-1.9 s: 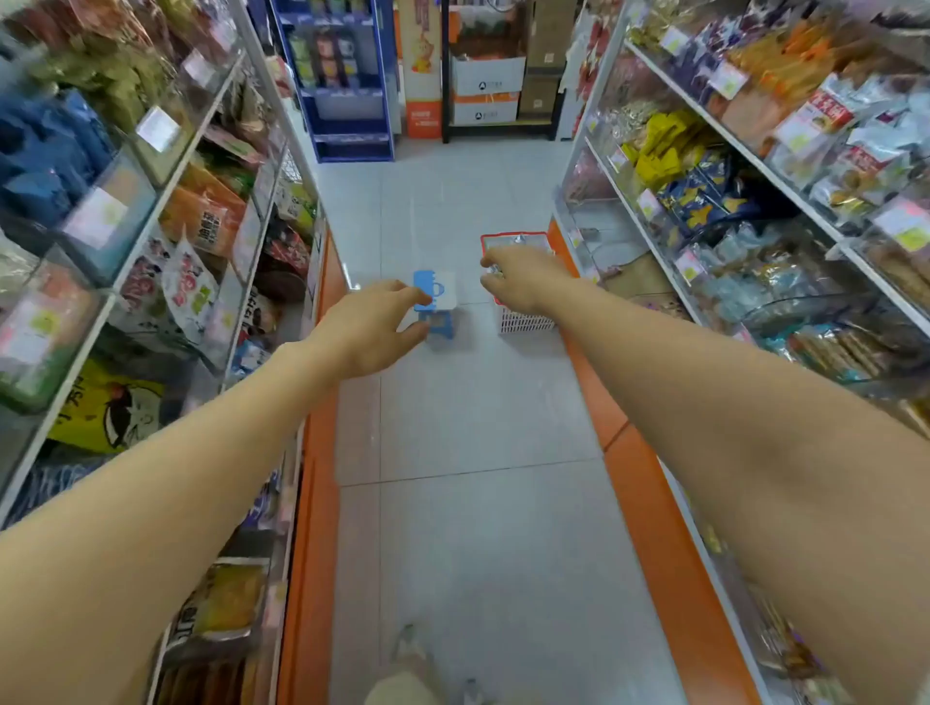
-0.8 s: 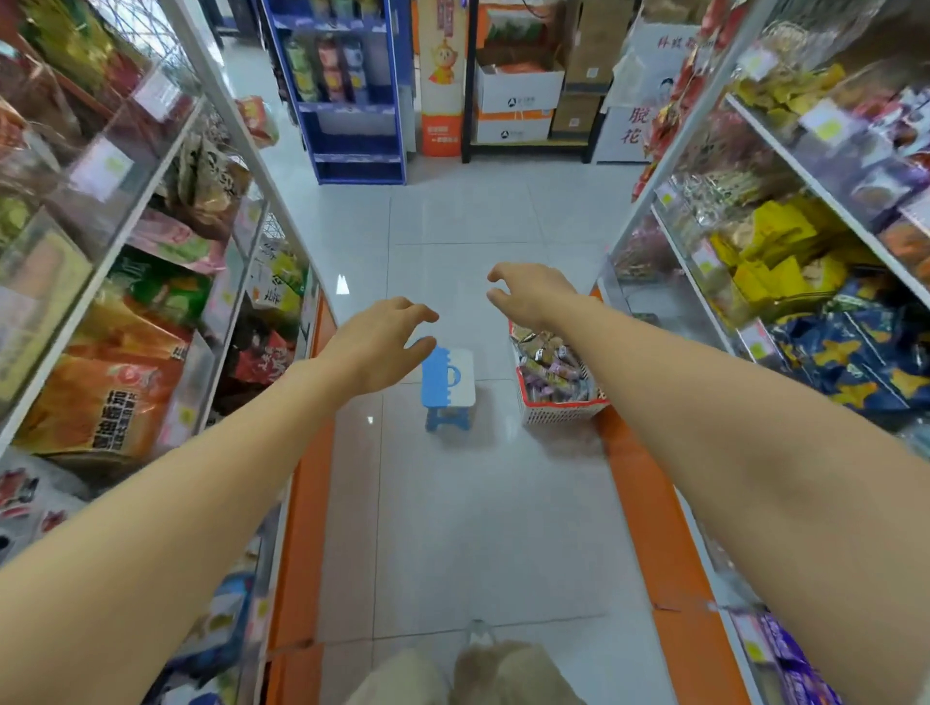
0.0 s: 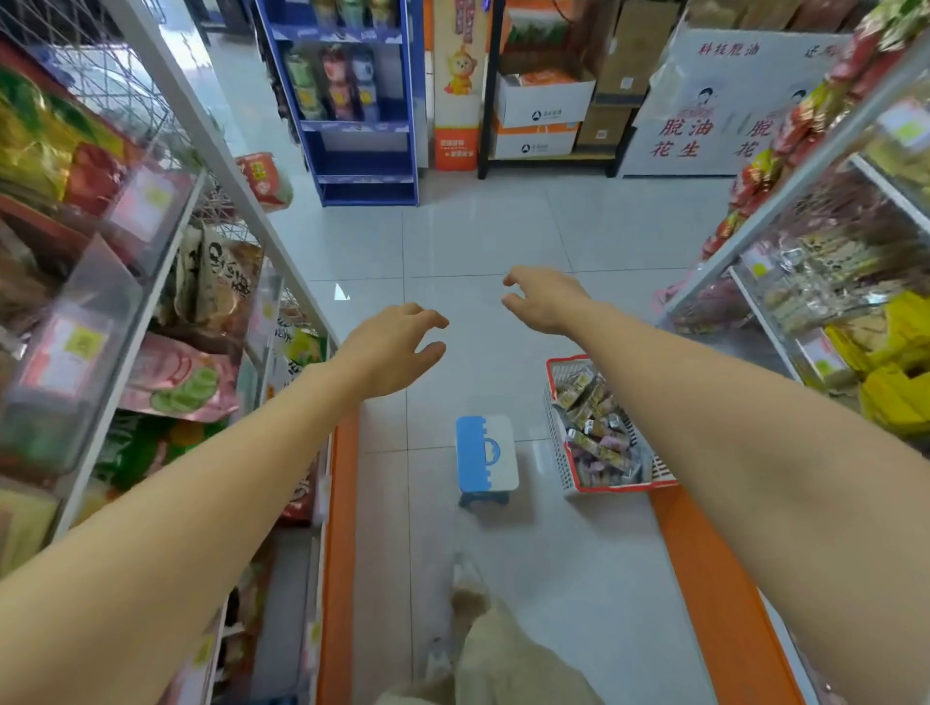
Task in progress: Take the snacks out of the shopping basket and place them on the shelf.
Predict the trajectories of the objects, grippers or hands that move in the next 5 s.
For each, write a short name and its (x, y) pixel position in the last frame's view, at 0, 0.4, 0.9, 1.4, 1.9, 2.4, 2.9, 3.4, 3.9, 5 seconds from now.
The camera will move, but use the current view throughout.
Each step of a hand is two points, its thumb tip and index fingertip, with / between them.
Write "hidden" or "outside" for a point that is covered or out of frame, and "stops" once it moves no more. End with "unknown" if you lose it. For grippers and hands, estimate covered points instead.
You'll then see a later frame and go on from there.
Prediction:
long yellow and silver snack bar: hidden hidden hidden hidden hidden hidden (603, 329) (584, 377) (592, 372) (718, 319)
left hand: (442, 339)/(445, 316) (425, 240)/(427, 228) (424, 160)/(427, 156) (494, 122)/(500, 124) (595, 125)/(603, 130) (634, 200)/(644, 212) (593, 307)/(602, 318) (564, 350)/(584, 358) (574, 349)/(590, 357) (642, 322)/(668, 314)
right hand: (507, 290)/(509, 277) (479, 209)/(481, 204) (474, 149)/(477, 149) (543, 124)/(548, 126) (633, 143)/(637, 148) (660, 230)/(658, 239) (611, 333)/(616, 340) (568, 386)/(580, 383) (580, 376)/(594, 376) (716, 319)/(728, 317)

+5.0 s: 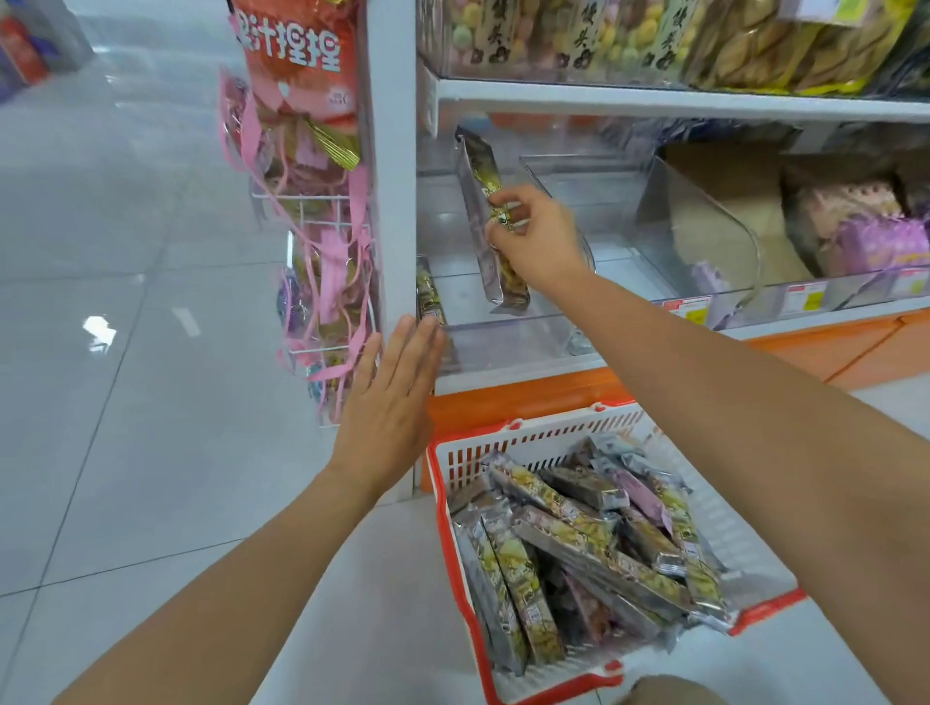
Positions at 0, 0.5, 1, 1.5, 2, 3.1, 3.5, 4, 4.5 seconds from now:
long yellow and silver snack bar: (491, 221) (461, 292) (454, 299) stops
long yellow and silver snack bar: (599, 564) (599, 564) (599, 564) (599, 564) (584, 562) (542, 249) (500, 241) (488, 289) (482, 293)
left hand: (408, 401)/(435, 326) (400, 387)/(433, 327) (403, 402)/(432, 327) (461, 497)/(466, 457) (473, 529)/(454, 473) (426, 394)/(448, 323) (419, 381)/(450, 324) (419, 383)/(450, 326) (417, 389)/(448, 326)
right hand: (492, 225)/(489, 202) (458, 296)/(459, 283) (456, 300)/(449, 295) (511, 349)/(502, 343) (582, 563)/(565, 518) (523, 235)/(527, 205) (479, 228)/(489, 207) (471, 290)/(486, 268) (474, 291)/(485, 289)

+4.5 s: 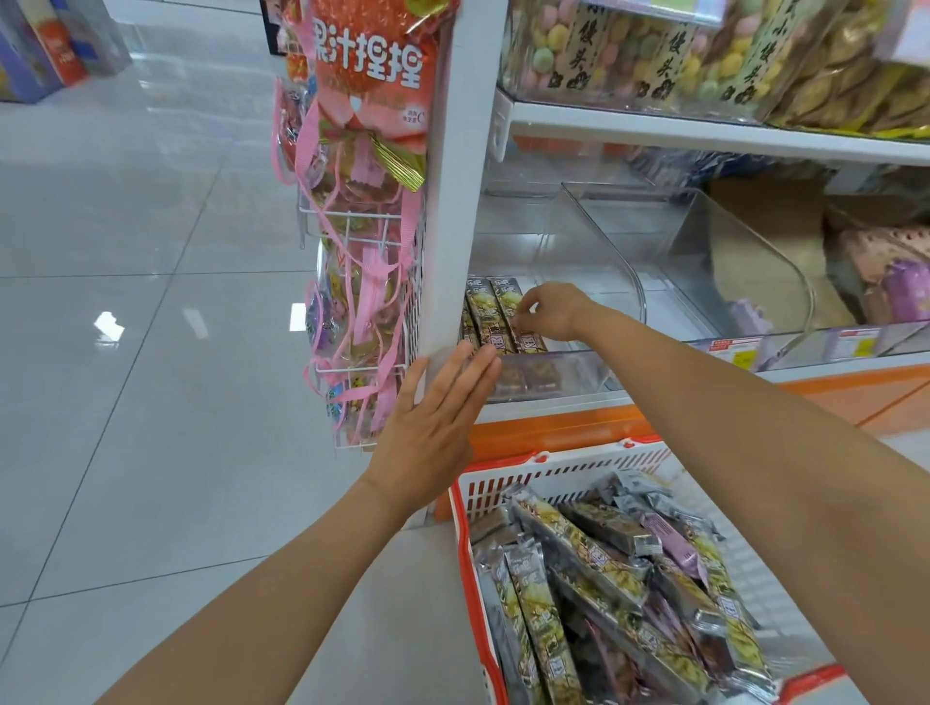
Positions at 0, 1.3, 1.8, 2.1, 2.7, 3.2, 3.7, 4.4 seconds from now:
long yellow and silver snack bar: (577, 545) (561, 535) (625, 472) (646, 447) (609, 302) (556, 303) (549, 311) (544, 316)
left hand: (450, 418)/(489, 355) (491, 586)/(483, 514) (511, 468)/(515, 404) (489, 446)/(502, 375) (482, 423)/(507, 352) (484, 413)/(510, 352) stops
right hand: (510, 317)/(520, 315) (584, 558)/(556, 541) (663, 487)/(628, 453) (682, 436)/(640, 425) (624, 300)/(604, 281) (564, 295)/(555, 294) (554, 306)/(561, 298) (560, 342)/(551, 329)

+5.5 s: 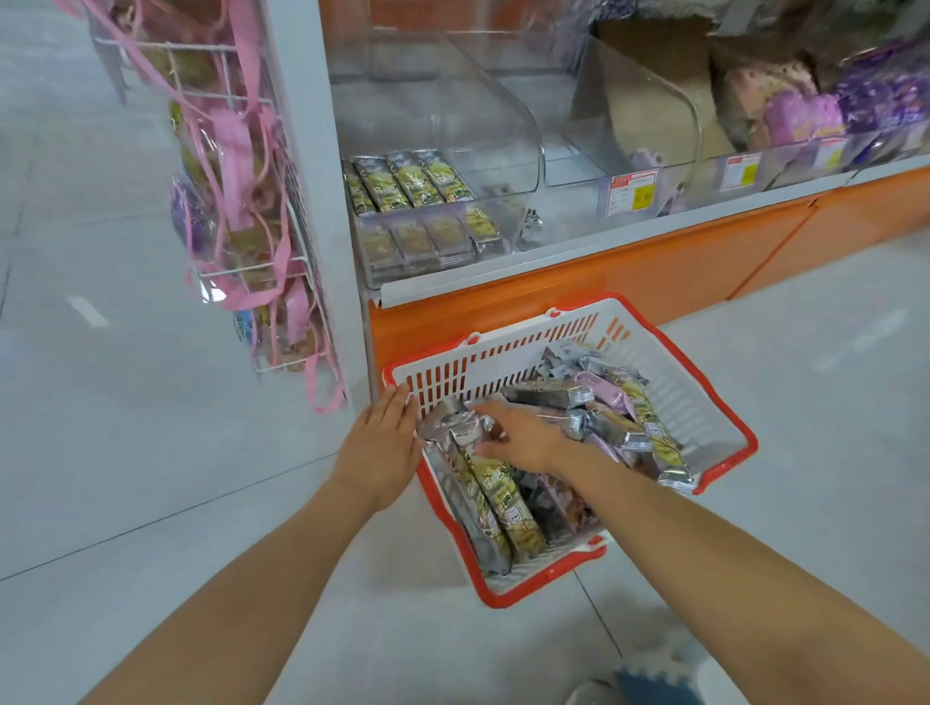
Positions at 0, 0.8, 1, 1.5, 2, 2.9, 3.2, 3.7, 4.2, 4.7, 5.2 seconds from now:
long yellow and silver snack bar: (498, 487) (514, 370) (506, 349) (571, 285) (497, 117) (442, 170) (444, 169) (452, 174) stops
long yellow and silver snack bar: (571, 468) (571, 468) (571, 468) (571, 468) (571, 468) (571, 468) (571, 468) (571, 468) (553, 457) (559, 460) (559, 440)
left hand: (426, 427)/(417, 389) (516, 393)/(508, 382) (515, 365)/(502, 364) (484, 293)/(484, 274) (390, 288)/(402, 197) (381, 288)/(402, 206) (379, 293)/(398, 211) (410, 370)/(425, 308) (441, 432)/(426, 390) (436, 437)/(426, 393) (433, 431)/(421, 391)
right hand: (473, 448)/(471, 405) (522, 296)/(522, 274) (515, 353)/(520, 297) (588, 339)/(586, 260) (497, 147)/(500, 78) (449, 182)/(453, 164) (453, 190)/(461, 180) (483, 210)/(477, 221) (534, 456)/(525, 420) (571, 451)/(534, 429) (557, 436)/(531, 411)

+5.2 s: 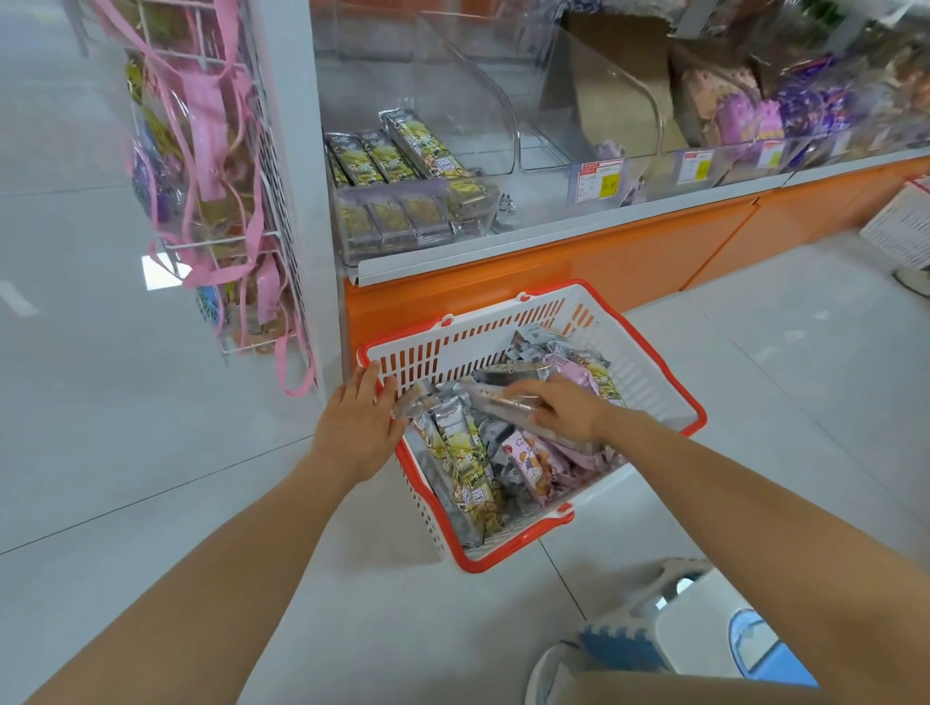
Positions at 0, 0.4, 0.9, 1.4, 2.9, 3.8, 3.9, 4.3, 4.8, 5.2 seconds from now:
long yellow and silver snack bar: (530, 417) (542, 276) (566, 189) (433, 136) (392, 153) stops
long yellow and silver snack bar: (466, 461) (466, 461) (466, 461) (466, 461) (466, 461) (469, 467) (469, 452) (472, 339) (469, 279) (483, 159)
left hand: (410, 409)/(396, 371) (404, 316)/(403, 249) (369, 273)/(373, 188) (370, 262)/(371, 184) (390, 354)/(394, 308) (394, 414)/(382, 369) (393, 411)/(383, 368) (470, 346)/(455, 311) (476, 277)/(462, 283) (404, 242)/(397, 191)
right hand: (529, 412)/(504, 389) (552, 274)/(533, 241) (571, 175)/(543, 148) (421, 102)/(418, 84) (437, 224)/(432, 228) (457, 427)/(457, 408) (465, 410)/(465, 393) (489, 280)/(492, 255) (494, 331)/(490, 265) (512, 196)/(503, 150)

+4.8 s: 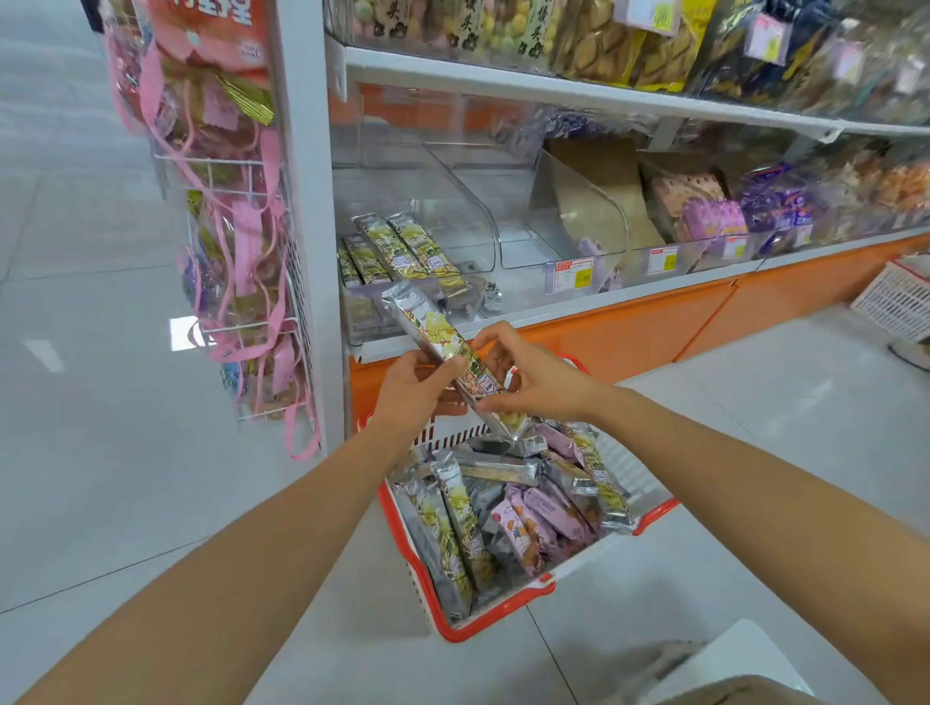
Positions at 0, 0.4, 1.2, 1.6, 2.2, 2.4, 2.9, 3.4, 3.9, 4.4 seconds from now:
long yellow and silver snack bar: (455, 360) (463, 266) (370, 241) (367, 243) (376, 249) (375, 250) (378, 257) stops
long yellow and silver snack bar: (439, 541) (439, 541) (439, 541) (439, 541) (439, 541) (439, 541) (439, 541) (439, 538) (444, 481) (439, 386)
left hand: (460, 359)/(450, 363) (399, 330)/(395, 290) (346, 350)/(366, 279) (346, 350)/(368, 280) (346, 354)/(366, 282) (345, 358)/(368, 285) (378, 422)/(387, 359) (377, 488)/(381, 438) (403, 448)/(396, 444) (399, 351)/(414, 387)
right hand: (474, 407)/(472, 350) (488, 296)/(481, 260) (366, 255)/(373, 242) (370, 260)/(384, 247) (375, 272)/(397, 254) (383, 272)/(398, 253) (421, 272)/(417, 276) (417, 506)/(420, 463) (424, 471)/(426, 430) (472, 416)/(466, 372)

